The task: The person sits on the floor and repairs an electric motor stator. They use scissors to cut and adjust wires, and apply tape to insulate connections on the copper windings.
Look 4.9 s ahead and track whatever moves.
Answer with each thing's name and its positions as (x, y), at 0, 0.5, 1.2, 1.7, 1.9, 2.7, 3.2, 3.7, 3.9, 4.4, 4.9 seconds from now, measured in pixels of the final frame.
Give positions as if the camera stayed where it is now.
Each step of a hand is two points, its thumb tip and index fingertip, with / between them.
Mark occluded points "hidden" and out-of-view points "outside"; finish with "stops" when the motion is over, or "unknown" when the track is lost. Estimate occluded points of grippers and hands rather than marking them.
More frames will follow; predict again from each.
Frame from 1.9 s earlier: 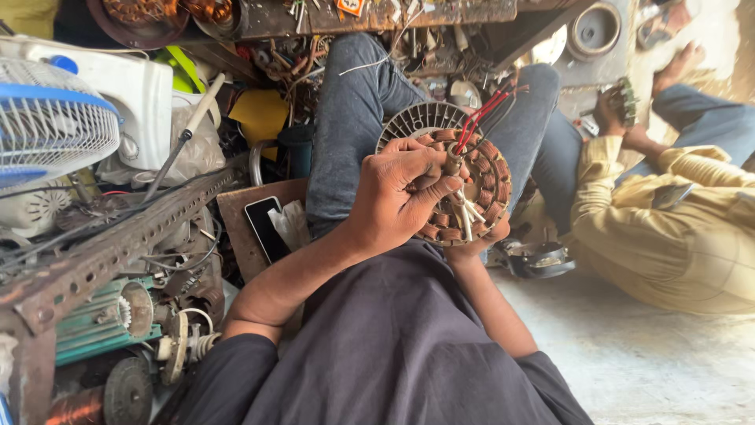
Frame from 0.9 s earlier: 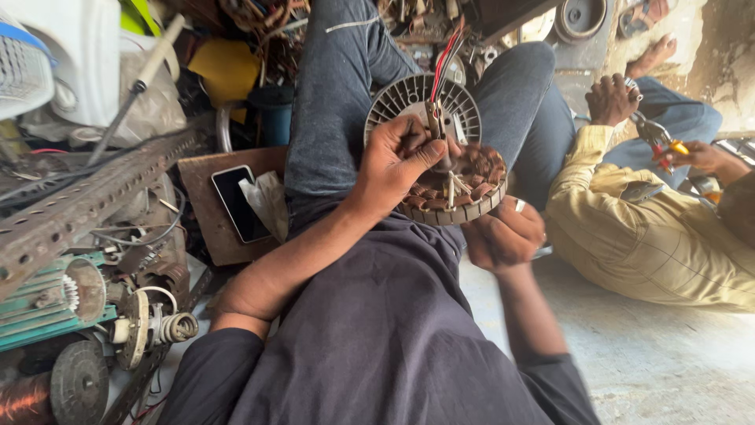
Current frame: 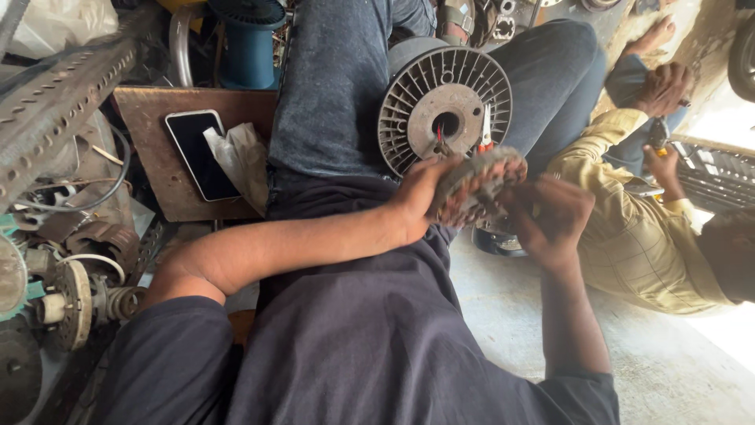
round motor stator with copper windings: (478, 187) (468, 129) (470, 121) (472, 115) (473, 107) (463, 111) (458, 119) (469, 120) stops
left hand: (455, 154)/(469, 164) (429, 164)/(423, 137) (480, 104)/(483, 95) (484, 85)/(479, 85) (473, 92)/(478, 82) (475, 100)/(478, 88) (476, 111)/(482, 99) (483, 69)/(480, 69) (493, 110)/(488, 85) (479, 103)/(478, 95) (475, 113)/(469, 109)
right hand: (507, 190)/(509, 193) (490, 127)/(494, 127) (494, 116)/(494, 119) (489, 133)/(499, 130) (492, 109)/(504, 90) (486, 100)/(491, 91) (485, 107)/(484, 105) (488, 105)/(487, 107) (494, 102)/(493, 101) (491, 107)/(503, 109) (498, 118)/(501, 118)

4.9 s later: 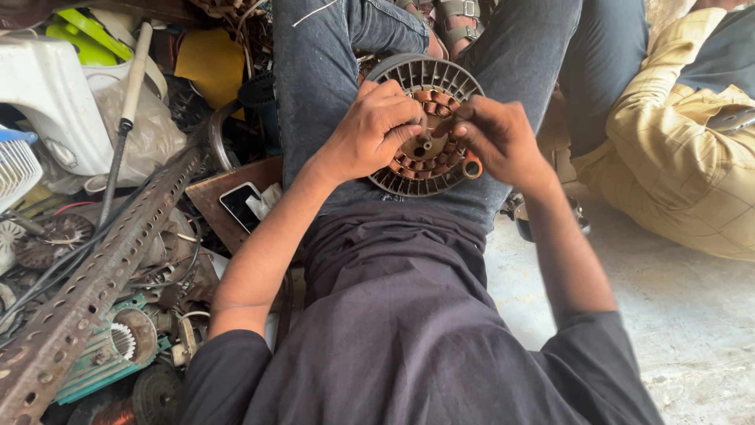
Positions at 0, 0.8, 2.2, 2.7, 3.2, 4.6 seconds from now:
left hand: (424, 127)/(418, 124) (390, 128)/(388, 125) (408, 118)/(409, 56) (413, 118)/(406, 39) (411, 121)/(413, 46) (415, 119)/(416, 46)
right hand: (449, 125)/(454, 122) (436, 153)/(417, 128) (420, 87)/(430, 70) (450, 96)/(456, 93) (434, 92)/(425, 80) (439, 103)/(431, 96)

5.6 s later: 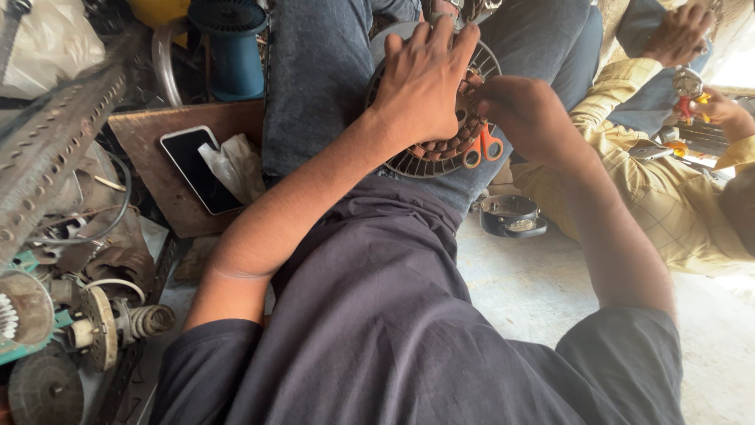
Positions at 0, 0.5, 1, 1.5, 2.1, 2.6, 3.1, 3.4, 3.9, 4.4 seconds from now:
round motor stator with copper windings: (439, 116) (449, 115) (458, 119) (462, 120) (467, 122) (475, 129) (475, 126) (473, 118) stops
left hand: (441, 102)/(469, 23) (487, 123)/(483, 95) (494, 121)/(490, 96) (492, 89)/(483, 80) (493, 106)/(495, 96) (476, 98)/(476, 92) (486, 99)/(482, 92) (489, 121)/(482, 91) (471, 100)/(469, 88) (464, 101)/(462, 85)
right hand: (481, 108)/(477, 96) (486, 99)/(481, 110) (484, 101)/(475, 108) (486, 101)/(478, 105) (500, 107)/(517, 50) (520, 92)/(533, 67) (481, 108)/(484, 87) (491, 104)/(497, 90) (496, 113)/(500, 108) (486, 116)/(494, 108)

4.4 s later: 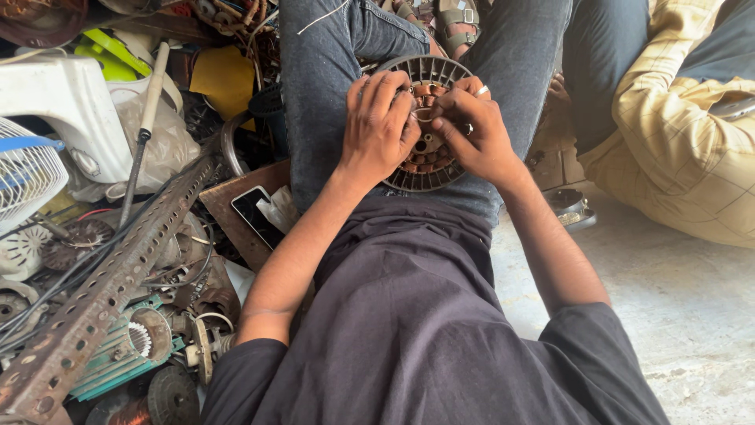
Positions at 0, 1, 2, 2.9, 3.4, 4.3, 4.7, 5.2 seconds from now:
left hand: (414, 115)/(409, 103) (418, 103)/(412, 103) (431, 118)/(429, 101) (417, 113)/(409, 70) (411, 113)/(425, 65) (409, 122)/(429, 67) (407, 116)/(422, 66) (410, 118)/(419, 65)
right hand: (435, 122)/(438, 114) (444, 137)/(425, 119) (440, 135)/(432, 129) (443, 136)/(425, 122) (437, 129)/(424, 122) (446, 99)/(456, 94) (475, 76)/(487, 90) (446, 105)/(445, 89)

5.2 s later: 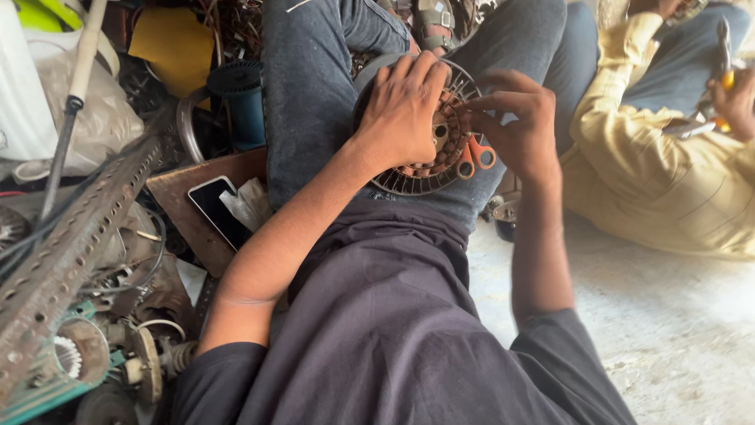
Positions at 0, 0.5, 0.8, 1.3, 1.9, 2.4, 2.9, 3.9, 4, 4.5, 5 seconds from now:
left hand: (421, 124)/(439, 71) (417, 127)/(432, 70) (416, 126)/(434, 72) (420, 124)/(434, 73) (420, 126)/(436, 72) (428, 122)/(438, 80) (446, 115)/(439, 109) (390, 159)/(398, 165) (393, 161)/(400, 161) (421, 175)/(405, 95) (370, 160)/(444, 89)
right hand: (466, 116)/(468, 99) (448, 104)/(456, 76) (451, 101)/(457, 85) (453, 109)/(453, 104) (452, 100)/(451, 105) (453, 101)/(450, 107) (450, 99)/(453, 111) (453, 104)/(468, 108) (455, 105)/(468, 107) (465, 111)/(470, 86) (459, 153)/(480, 135)

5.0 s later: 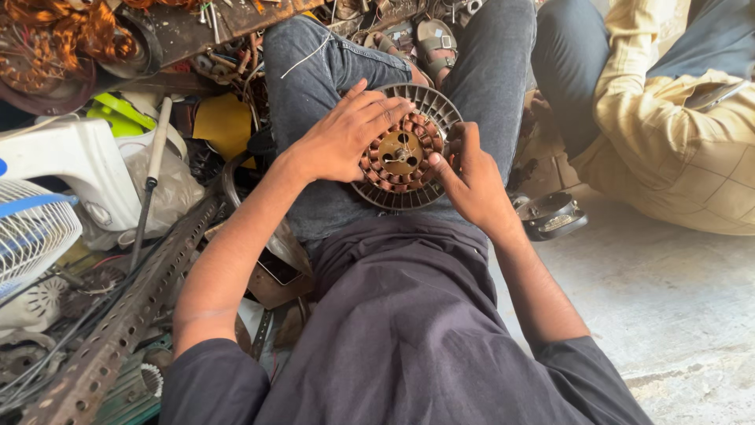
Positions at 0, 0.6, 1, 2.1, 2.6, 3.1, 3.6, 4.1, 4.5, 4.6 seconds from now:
orange-handled scissors: hidden (453, 146) (459, 145) (435, 175) (442, 167) (428, 170) (428, 168) stops
left hand: (365, 175)/(411, 100) (393, 155)/(392, 146) (354, 134)/(359, 121) (403, 142)/(398, 140) (404, 137)/(398, 133) (395, 138)/(397, 138) (395, 140)/(396, 137) stops
right hand: (433, 154)/(452, 134) (451, 177)/(462, 145) (465, 171)/(470, 143) (447, 199)/(432, 190) (458, 183)/(439, 193) (432, 199)/(427, 193) (429, 195)/(428, 190) (430, 194)/(424, 189) stops

